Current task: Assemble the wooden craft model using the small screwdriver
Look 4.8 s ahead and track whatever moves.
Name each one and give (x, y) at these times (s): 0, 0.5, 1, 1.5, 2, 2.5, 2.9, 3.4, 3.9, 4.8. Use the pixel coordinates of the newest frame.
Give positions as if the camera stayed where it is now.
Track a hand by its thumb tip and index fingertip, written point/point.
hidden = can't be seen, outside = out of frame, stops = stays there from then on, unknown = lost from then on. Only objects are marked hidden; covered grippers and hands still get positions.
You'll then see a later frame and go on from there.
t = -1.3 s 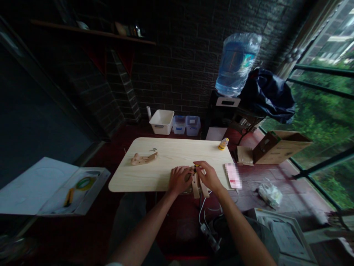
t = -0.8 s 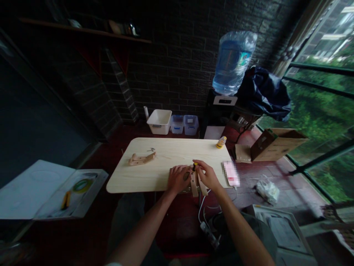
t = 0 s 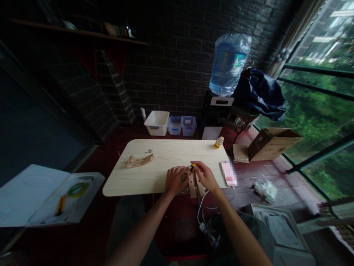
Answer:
right hand: (196, 168)/(192, 164) (196, 167)/(192, 163) (196, 168)/(193, 165) (195, 169)/(191, 164) (189, 170)/(190, 168) stops

